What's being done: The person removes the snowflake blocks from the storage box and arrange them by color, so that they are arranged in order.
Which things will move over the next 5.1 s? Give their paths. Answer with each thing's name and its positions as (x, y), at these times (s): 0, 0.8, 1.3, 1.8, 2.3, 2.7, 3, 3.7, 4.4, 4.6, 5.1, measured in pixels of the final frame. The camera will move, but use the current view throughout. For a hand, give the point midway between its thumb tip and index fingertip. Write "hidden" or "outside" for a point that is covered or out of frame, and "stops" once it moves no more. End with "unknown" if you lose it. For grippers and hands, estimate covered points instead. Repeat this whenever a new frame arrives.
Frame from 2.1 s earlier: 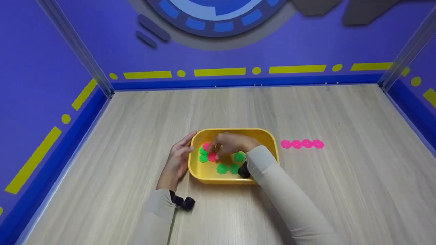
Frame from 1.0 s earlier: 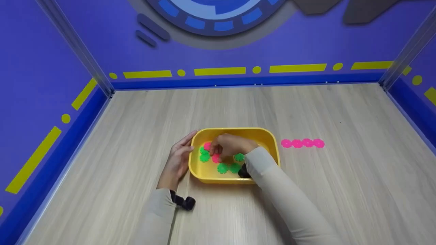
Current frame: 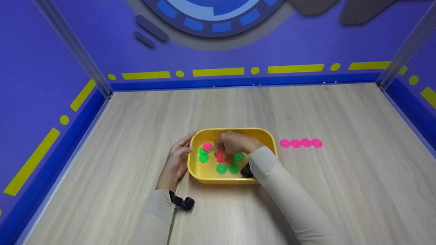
pink snowflake block: (221, 157) (225, 154) (231, 150) (239, 144) (248, 139) (256, 135) (261, 135) (273, 133) (292, 133) (296, 134) (304, 134)
right hand: (224, 158) (229, 153) (234, 149) (241, 145) (251, 141) (260, 136) (265, 136) (277, 133) (295, 133) (299, 133) (308, 135)

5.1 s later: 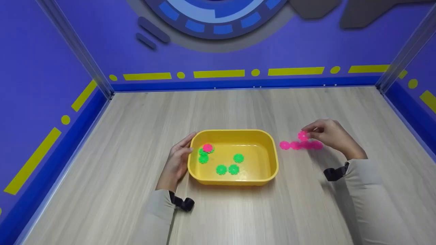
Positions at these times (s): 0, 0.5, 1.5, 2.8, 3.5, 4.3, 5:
pink snowflake block: (303, 136) (315, 139) (329, 144) stops
right hand: (308, 137) (318, 138) (331, 143) (329, 144) (325, 138) (306, 132) (283, 127)

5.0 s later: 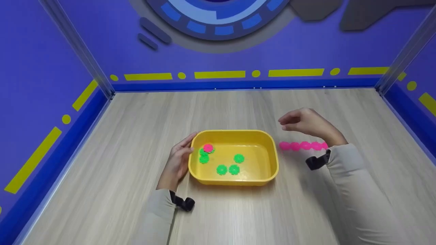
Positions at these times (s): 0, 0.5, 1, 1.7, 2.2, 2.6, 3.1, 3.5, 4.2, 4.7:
right hand: (283, 128) (260, 129) (243, 134) (223, 144) (216, 149) (214, 153) (215, 155) stops

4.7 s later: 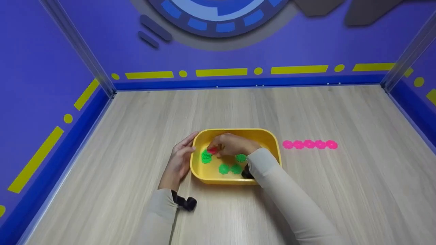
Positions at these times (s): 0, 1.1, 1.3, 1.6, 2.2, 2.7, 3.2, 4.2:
pink snowflake block: (213, 150) (216, 158) (216, 158) (217, 158) (222, 157) (225, 158) (228, 155) (242, 146)
right hand: (215, 156) (218, 160) (218, 160) (219, 160) (225, 159) (228, 158) (230, 154) (244, 146)

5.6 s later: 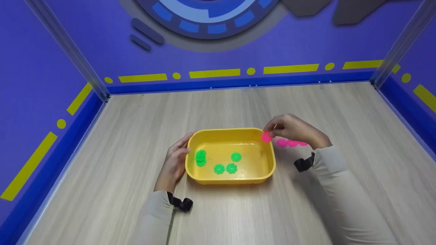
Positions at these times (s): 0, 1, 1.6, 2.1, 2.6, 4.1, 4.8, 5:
pink snowflake block: (267, 137) (293, 133) (306, 132) (319, 133) (330, 137) (336, 140) stops
right hand: (269, 137) (296, 132) (310, 131) (323, 132) (333, 136) (338, 139) stops

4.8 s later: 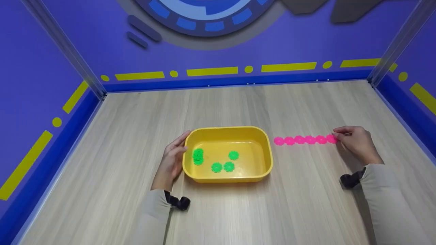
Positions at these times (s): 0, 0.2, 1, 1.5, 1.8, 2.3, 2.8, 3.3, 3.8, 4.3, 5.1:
right hand: (335, 136) (336, 135) (320, 125) (297, 124) (283, 128) (263, 133) (248, 138) (241, 143) (236, 146) (235, 152) (237, 159)

